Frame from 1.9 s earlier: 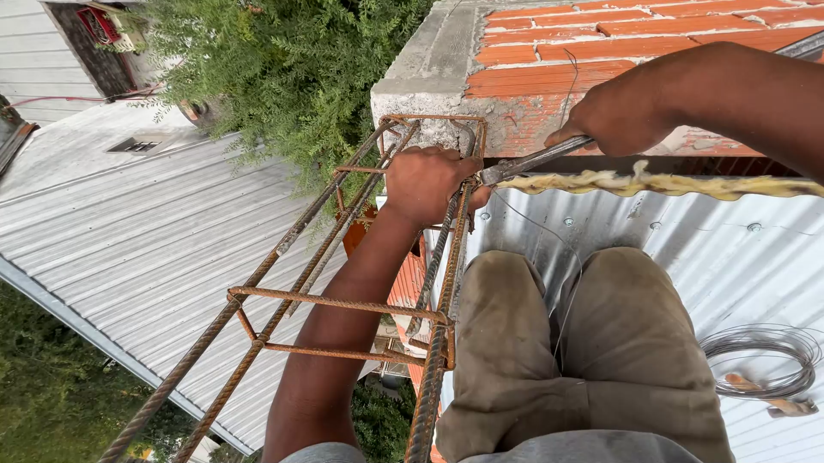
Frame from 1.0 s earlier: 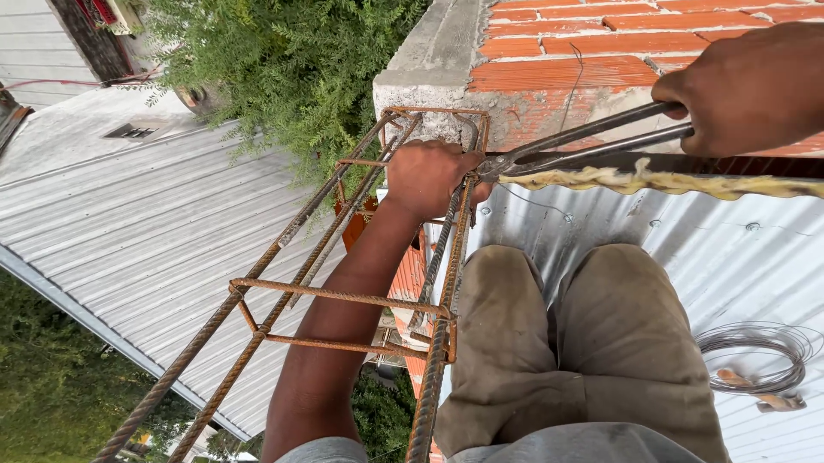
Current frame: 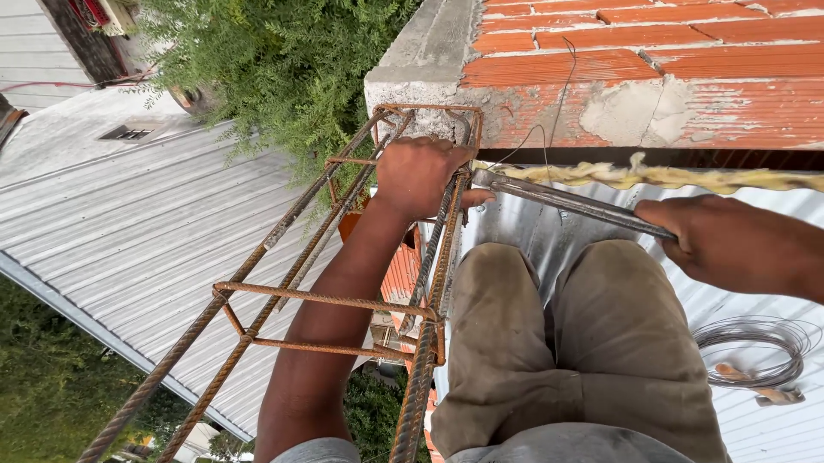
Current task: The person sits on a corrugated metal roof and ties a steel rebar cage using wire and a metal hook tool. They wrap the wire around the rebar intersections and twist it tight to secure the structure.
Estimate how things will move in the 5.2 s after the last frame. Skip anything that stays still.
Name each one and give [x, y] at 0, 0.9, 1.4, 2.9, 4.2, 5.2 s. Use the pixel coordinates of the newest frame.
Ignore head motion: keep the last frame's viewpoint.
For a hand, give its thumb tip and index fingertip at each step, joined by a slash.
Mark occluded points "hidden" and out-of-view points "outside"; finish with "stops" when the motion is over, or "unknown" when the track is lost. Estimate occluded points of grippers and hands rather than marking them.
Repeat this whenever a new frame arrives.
long steel tie-wire pincers: [586, 206] [566, 196] [622, 177] [601, 196] [632, 214] [749, 322]
short piece of thin tie wire: [538, 129] [584, 100] hidden hidden hidden [487, 289]
left hand: [490, 202]/[472, 152] [442, 169]/[462, 136] [595, 201]/[539, 158] [597, 280]/[533, 215] [557, 212]/[586, 198] [494, 290]/[504, 311]
right hand: [665, 244]/[663, 244] [622, 234]/[618, 227] [665, 205]/[650, 196] [703, 263]/[681, 202] [748, 279]/[747, 245] [699, 381]/[702, 370]

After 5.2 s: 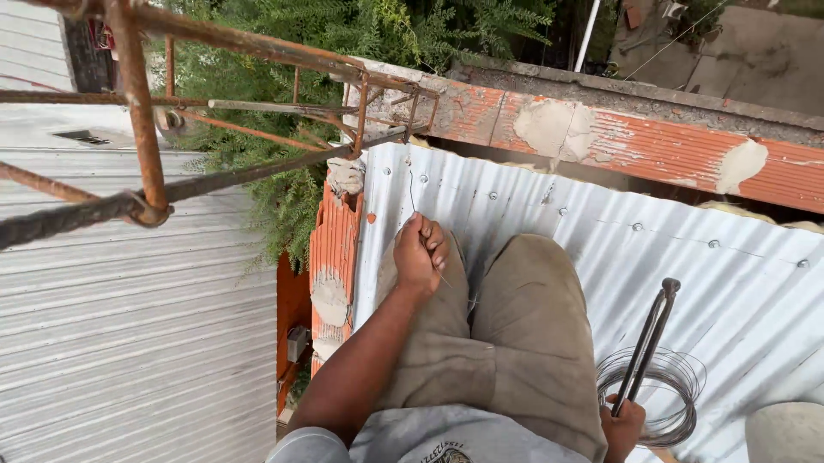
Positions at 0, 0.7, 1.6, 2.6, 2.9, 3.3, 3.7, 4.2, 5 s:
long steel tie-wire pincers: [646, 347] [621, 312] stops
short piece of thin tie wire: [413, 212] [454, 195] [455, 228] [478, 130] [456, 107] [512, 155] [418, 136] [424, 140] [414, 127]
left hand: [420, 215]/[425, 237] [453, 200]/[475, 206] [413, 196]/[423, 201] [416, 140]/[404, 157] [402, 121]/[403, 109] [404, 136]/[410, 126] [416, 140]/[418, 149] [420, 142]/[424, 145] [436, 142]/[441, 153]
right hand: [605, 409]/[609, 397] [541, 281]/[529, 258] [531, 237]/[550, 263] [501, 136]/[497, 139] [471, 108]/[481, 126] [436, 109]/[440, 119] [429, 136]/[424, 119] [430, 139]/[425, 123] [434, 128]/[420, 118]

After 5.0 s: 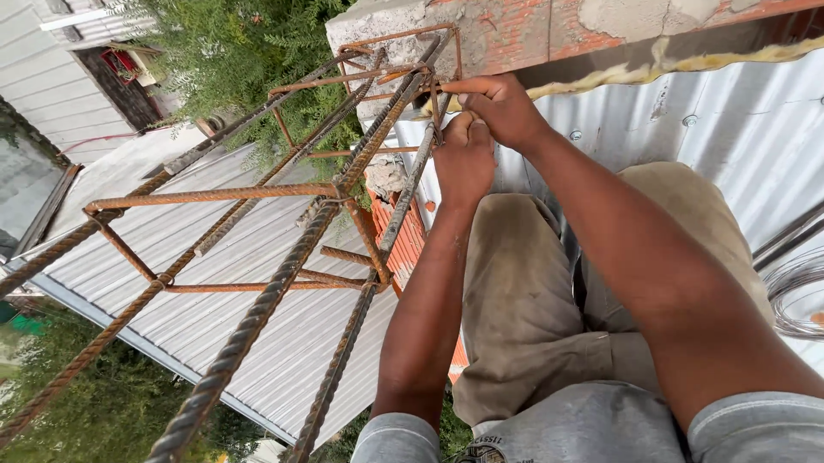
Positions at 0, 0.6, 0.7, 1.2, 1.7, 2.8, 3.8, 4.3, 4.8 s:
long steel tie-wire pincers: [780, 244] [780, 244] [780, 244] [780, 244] [780, 244] [780, 244] [780, 244] [780, 244] [817, 234]
short piece of thin tie wire: [440, 113] [459, 118] [468, 126] [458, 117] [445, 105] [433, 134] [436, 133] [440, 143] [443, 171]
left hand: [475, 126]/[486, 133] [469, 120]/[436, 94] [460, 121]/[444, 89] [446, 95]/[440, 76] [431, 98]/[440, 83] [438, 128]/[452, 111] [431, 147]/[437, 144] [429, 193]/[433, 179] [449, 232]/[421, 206]
right hand: [465, 100]/[442, 93] [466, 106]/[453, 90] [464, 108]/[451, 93] [463, 117]/[453, 101] [462, 116]/[451, 98] [435, 178]/[430, 142] [448, 122]/[453, 132] [769, 171]/[789, 171] [775, 250]/[802, 246]

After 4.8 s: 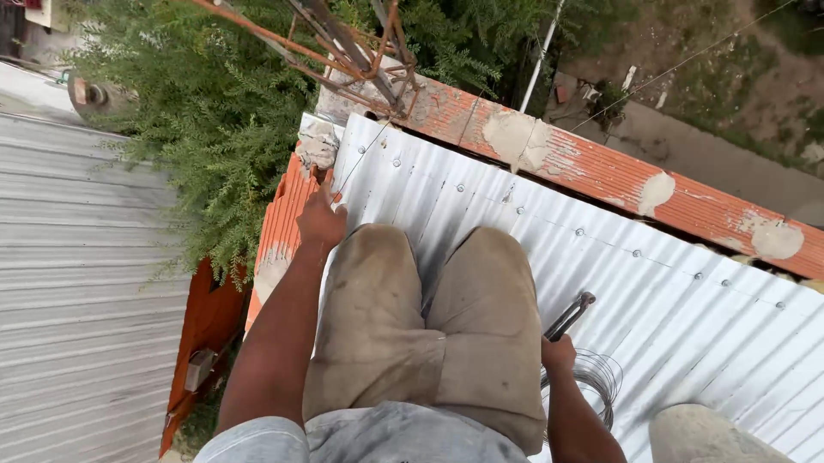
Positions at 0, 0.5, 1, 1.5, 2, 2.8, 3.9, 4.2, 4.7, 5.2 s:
long steel tie-wire pincers: [560, 327] [427, 231] [390, 210] [401, 226] [385, 202] [374, 205] [381, 208] [402, 212] stops
short piece of thin tie wire: [362, 156] [362, 156] [362, 156] [362, 156] [362, 156] [369, 183] [379, 211] [388, 219] [402, 231] [416, 243]
left hand: [343, 206]/[330, 180] [396, 201]/[389, 185] [288, 196]/[252, 185] [301, 207]/[273, 182] [307, 210]/[283, 185] [307, 211]/[285, 189] [344, 170]/[333, 157] [415, 176]/[412, 177] [417, 180]/[420, 191] [420, 185]/[423, 204]
right hand: [538, 334]/[552, 340] [417, 241]/[433, 190] [391, 221]/[380, 190] [395, 231]/[394, 214] [379, 213]/[380, 193] [364, 207]/[367, 196] [367, 227]/[383, 223] [366, 269]/[397, 241] [383, 271]/[397, 264] [387, 266]/[405, 268]

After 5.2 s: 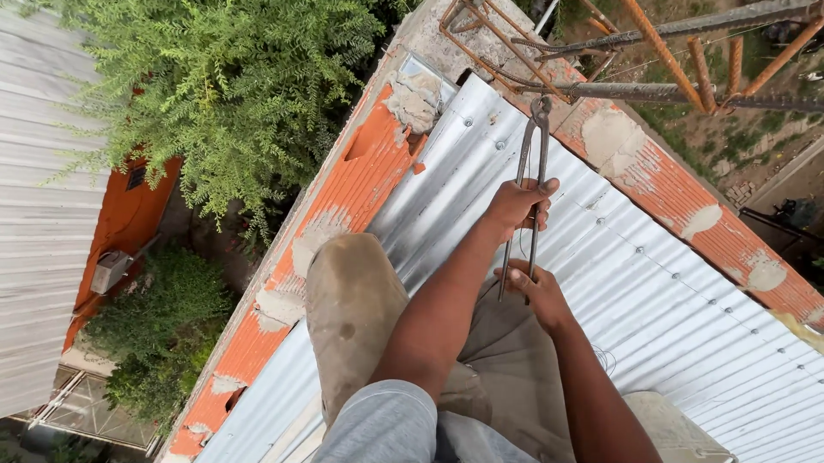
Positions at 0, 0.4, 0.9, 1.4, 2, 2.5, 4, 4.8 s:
long steel tie-wire pincers: [529, 199] [532, 196] [540, 198] [552, 196] [598, 281] [584, 269] [542, 265] [542, 265]
short piece of thin tie wire: [523, 238] [529, 234] [537, 229] [532, 196] [538, 137] hidden hidden hidden
left hand: [559, 180]/[547, 198] [558, 173]/[545, 195] [563, 163]/[561, 182] [535, 150]/[538, 169] [525, 165]/[525, 171] [461, 68]/[472, 50] [422, 5]/[439, 5] [435, 30]/[441, 36]
right hand: [501, 264]/[500, 260] [526, 246]/[501, 269] [525, 266]/[530, 274] [547, 285]/[538, 271] [582, 346]/[575, 337] [567, 295]/[563, 289] [484, 8]/[490, 33] [487, 8]/[496, 25]

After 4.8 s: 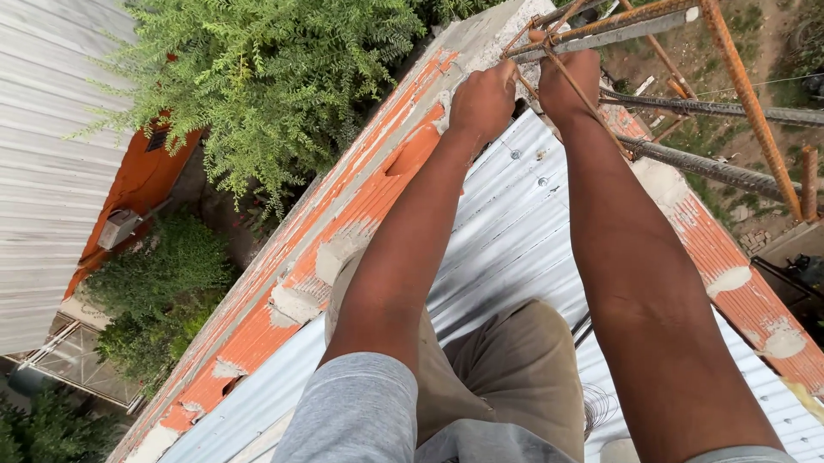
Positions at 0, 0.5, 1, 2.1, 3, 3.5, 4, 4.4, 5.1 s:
short piece of thin tie wire: hidden hidden hidden [526, 71] [520, 67] [519, 76] [501, 75] [498, 73] [493, 68]
left hand: [503, 81]/[508, 87] [523, 106]/[522, 107] [544, 108]/[553, 118] [517, 80]/[531, 54] [502, 54]/[506, 52] [518, 83]/[519, 80] [523, 90]/[532, 89] [530, 68]/[543, 71] [486, 86]/[483, 67]
right hand: [555, 64]/[562, 85] [533, 71]/[522, 74] [530, 81]/[531, 71] [529, 97]/[534, 67] [525, 99]/[522, 77] [526, 92]/[517, 90] [474, 108]/[492, 100] [457, 83]/[517, 72] [569, 335]/[594, 341]

